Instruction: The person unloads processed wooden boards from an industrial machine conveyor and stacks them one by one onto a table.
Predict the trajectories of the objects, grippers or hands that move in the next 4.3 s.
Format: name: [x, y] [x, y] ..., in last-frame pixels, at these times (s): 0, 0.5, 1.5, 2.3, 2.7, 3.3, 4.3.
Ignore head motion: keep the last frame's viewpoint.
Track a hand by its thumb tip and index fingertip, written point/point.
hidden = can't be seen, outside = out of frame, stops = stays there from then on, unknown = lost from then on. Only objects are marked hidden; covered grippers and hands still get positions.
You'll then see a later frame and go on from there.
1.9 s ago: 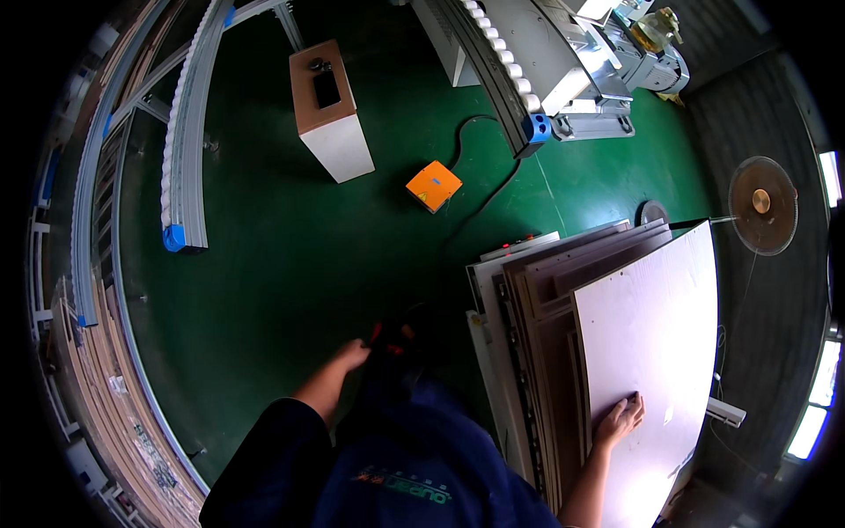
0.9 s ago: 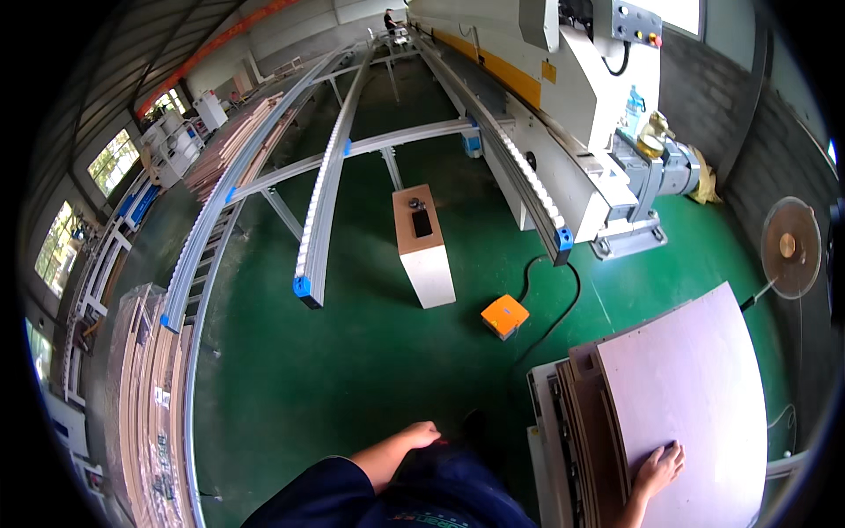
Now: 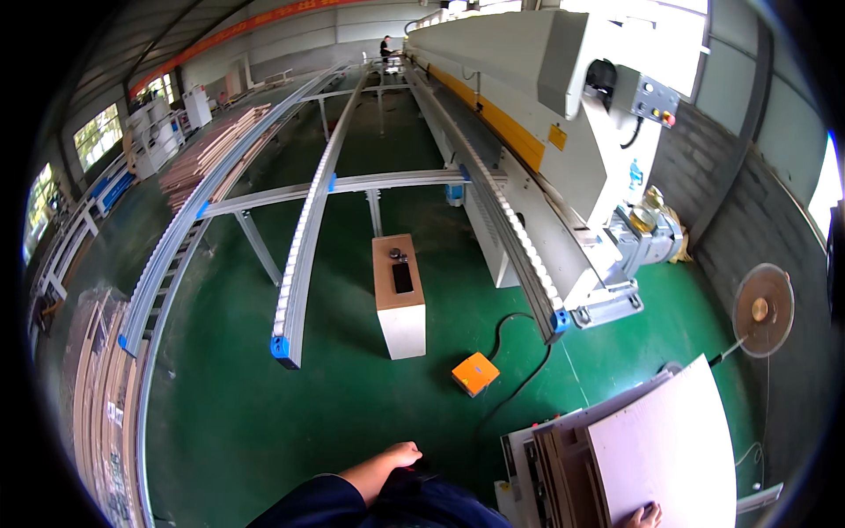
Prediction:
left hand: [421, 455]/[415, 454] [382, 438]/[377, 440] [393, 440]/[389, 441] [384, 436]/[379, 439] [397, 430]/[390, 435] [389, 442]/[385, 444] [398, 441]/[393, 443]
right hand: [642, 507]/[656, 505] [631, 472]/[639, 473] [629, 464]/[637, 468] [614, 460]/[625, 457] [613, 458]/[623, 458] [615, 469]/[625, 467] [623, 464]/[630, 467]

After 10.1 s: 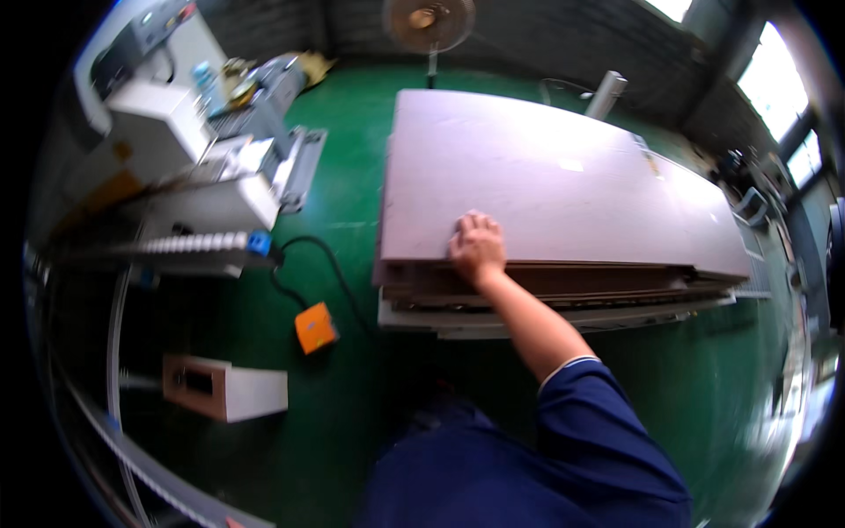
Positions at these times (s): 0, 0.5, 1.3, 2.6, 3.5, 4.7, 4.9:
left hand: [219, 505]/[206, 516] outside [237, 525]/outside [239, 524]/outside stops
right hand: [458, 235]/[466, 223] [462, 234]/[466, 222] [474, 227]/[478, 213] [477, 225]/[481, 211] [473, 225]/[481, 216] stops

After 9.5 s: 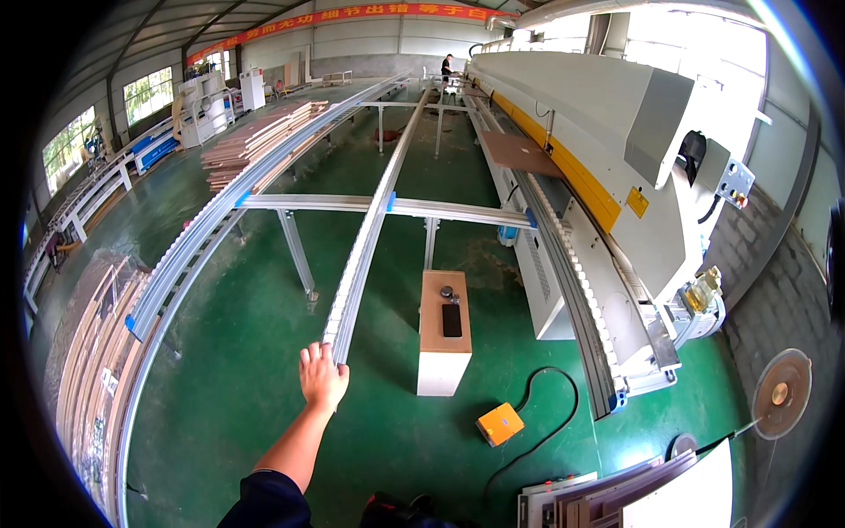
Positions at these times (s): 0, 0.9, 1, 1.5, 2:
right hand: outside outside outside [611, 511]/[630, 503] [554, 393]/[549, 387]

